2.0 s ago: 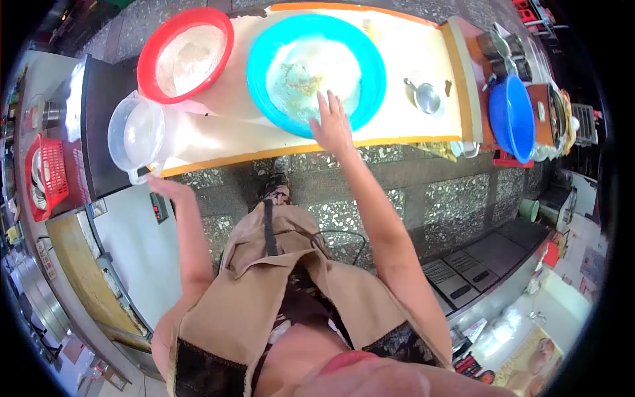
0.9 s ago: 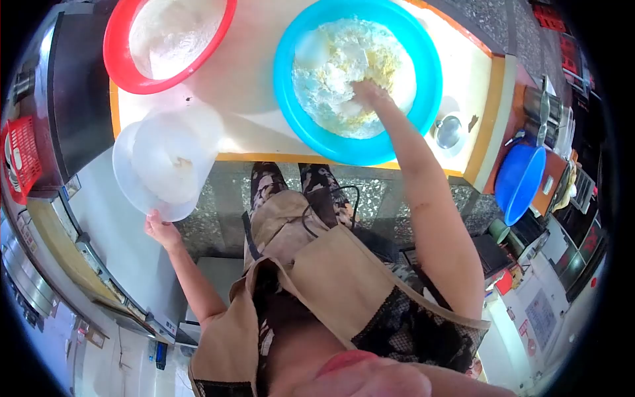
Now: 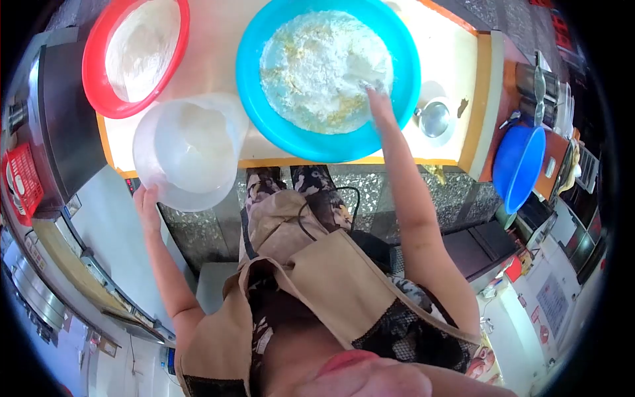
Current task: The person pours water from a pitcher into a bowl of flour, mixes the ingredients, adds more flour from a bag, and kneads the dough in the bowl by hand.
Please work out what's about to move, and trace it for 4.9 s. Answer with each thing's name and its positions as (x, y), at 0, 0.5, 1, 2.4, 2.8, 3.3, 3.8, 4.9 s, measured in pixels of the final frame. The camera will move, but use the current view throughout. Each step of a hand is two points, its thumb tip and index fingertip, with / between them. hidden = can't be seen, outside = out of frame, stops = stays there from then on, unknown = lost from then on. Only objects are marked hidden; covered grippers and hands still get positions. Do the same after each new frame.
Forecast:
translucent plastic pitcher: (190, 151) (189, 152) (191, 152) (197, 142) (212, 146) (229, 138) (230, 123) (241, 107)
left hand: (151, 185)/(158, 180) (153, 183)/(163, 180) (157, 186)/(162, 186) (162, 184)/(164, 184) (159, 181)/(162, 173) (169, 178)/(170, 177) (174, 168)/(164, 184) (198, 152)/(170, 171)
right hand: (362, 80)/(364, 75) (302, 47)/(321, 44) (294, 106)/(291, 93) (335, 94)/(334, 88) (319, 92)/(317, 85) (329, 104)/(328, 94) (327, 102)/(318, 87) (315, 71)/(313, 66)

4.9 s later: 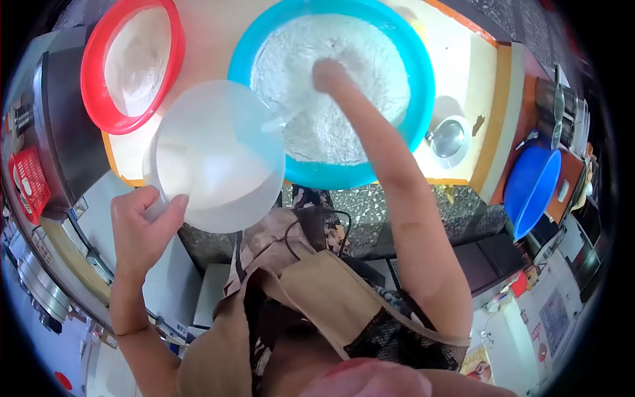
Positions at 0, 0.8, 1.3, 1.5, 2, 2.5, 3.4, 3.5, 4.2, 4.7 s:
left hand: (179, 200)/(154, 219) (179, 189)/(152, 210) (176, 184)/(150, 202) (174, 182)/(148, 200) (176, 183)/(152, 197) (181, 182)/(152, 199) (198, 219)/(172, 209) (197, 219)/(173, 209) (196, 218)/(171, 208) (192, 212)/(162, 207)
right hand: (319, 86)/(317, 79) (303, 128)/(302, 122) (332, 80)/(339, 74) (357, 79)/(364, 67) (317, 97)/(318, 95) (366, 108)/(361, 110) (278, 96)/(280, 90) (286, 118)/(287, 110) (331, 99)/(332, 94) (325, 108)/(322, 96)

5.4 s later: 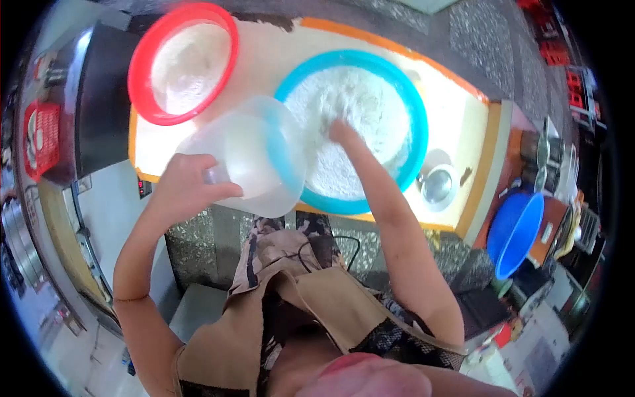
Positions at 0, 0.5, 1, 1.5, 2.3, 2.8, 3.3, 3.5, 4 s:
translucent plastic pitcher: (248, 156) (228, 168) (227, 168) (229, 168) (237, 157) (242, 156) (241, 150) (236, 147) (233, 140)
left hand: (231, 189)/(211, 182) (209, 180)/(198, 183) (209, 175)/(197, 179) (214, 175)/(203, 174) (210, 172)/(189, 183) (208, 172)/(186, 181) (202, 171)/(186, 184) (198, 168)/(184, 183) (189, 160)/(182, 171)
right hand: (327, 130)/(325, 110) (332, 141)/(327, 126) (330, 128)/(332, 123) (338, 123)/(337, 114) (347, 159)/(349, 158) (347, 164)/(349, 157) (329, 113)/(334, 111) (305, 115)/(306, 117) (352, 132)/(355, 128)

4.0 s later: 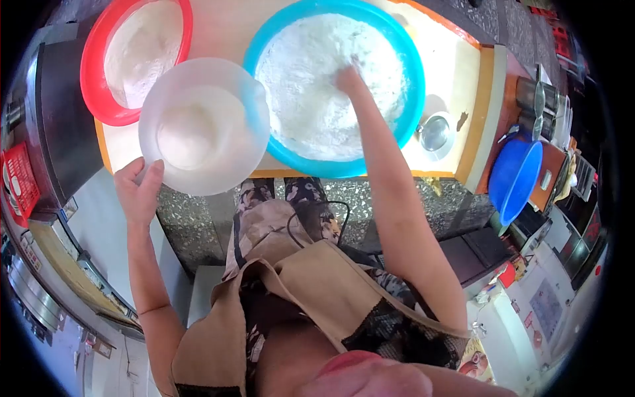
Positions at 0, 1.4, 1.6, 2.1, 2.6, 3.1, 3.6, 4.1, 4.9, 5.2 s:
translucent plastic pitcher: (203, 126) (206, 126) (204, 123) (205, 126) (202, 135) (175, 138) stops
turquoise mixing bowl: (332, 87) (332, 87) (332, 87) (332, 87) (332, 87) (332, 87) (332, 87) (332, 88) (346, 93) (345, 92)
left hand: (158, 163)/(155, 177) (157, 163)/(161, 173) (157, 163)/(158, 180) (158, 167)/(163, 175) (155, 174)/(153, 187) (133, 173)/(137, 166) (247, 132)/(249, 125) (252, 80)/(248, 85) (284, 48)/(270, 46) (281, 47)/(269, 49)
right hand: (337, 86)/(339, 81) (348, 89)/(328, 77) (305, 102)/(295, 73) (297, 98)/(288, 78) (367, 76)/(368, 70) (302, 85)/(306, 85) (331, 48)/(336, 49) (291, 133)/(279, 117) (365, 79)/(367, 76) (312, 75)/(315, 75)

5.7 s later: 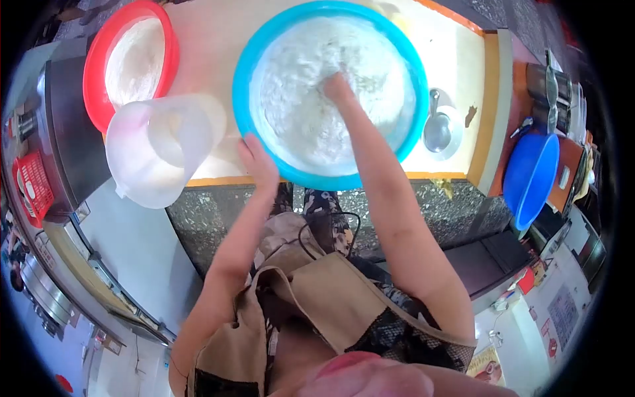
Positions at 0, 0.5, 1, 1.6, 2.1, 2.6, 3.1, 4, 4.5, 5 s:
white flour dough mixture: (328, 93) (327, 93) (322, 97) (319, 88) (320, 91) (329, 93) (334, 90) (327, 95) (335, 105) (329, 91)
left hand: (248, 133)/(253, 132) (246, 70)/(237, 66) (244, 70)/(237, 69) (234, 119)/(234, 111) (247, 53)/(239, 34) (244, 60)/(233, 45) (253, 48)/(247, 48) (259, 44)/(252, 47) (255, 61)/(250, 55) (256, 47)/(247, 42)
right hand: (325, 83)/(327, 82) (354, 78)/(360, 68) (293, 121)/(296, 114) (313, 112)/(317, 99) (310, 57)/(305, 55) (336, 106)/(338, 107) (364, 87)/(373, 74) (344, 102)/(342, 90) (367, 110)/(377, 102) (313, 60)/(314, 61)

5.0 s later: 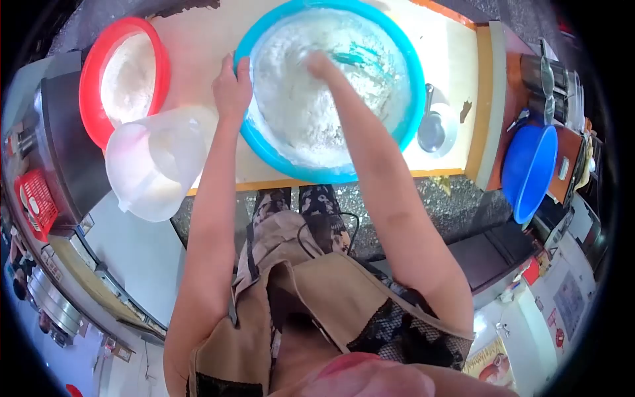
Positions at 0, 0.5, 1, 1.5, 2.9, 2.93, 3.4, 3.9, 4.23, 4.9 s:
left hand: (243, 59)/(234, 53) (243, 63)/(233, 56) (245, 71)/(239, 64) (248, 66)/(236, 61) (240, 80)/(238, 78) (240, 81)/(238, 79) (240, 80)/(237, 76) (238, 80)/(239, 78) (241, 81)/(237, 76) (257, 53)/(246, 42)
right hand: (303, 65)/(304, 66) (330, 88)/(329, 86) (366, 103)/(373, 94) (292, 117)/(295, 112) (291, 130)/(288, 116) (290, 127)/(287, 114) (371, 88)/(359, 94) (291, 126)/(286, 114) (300, 117)/(297, 114) (369, 120)/(369, 117)

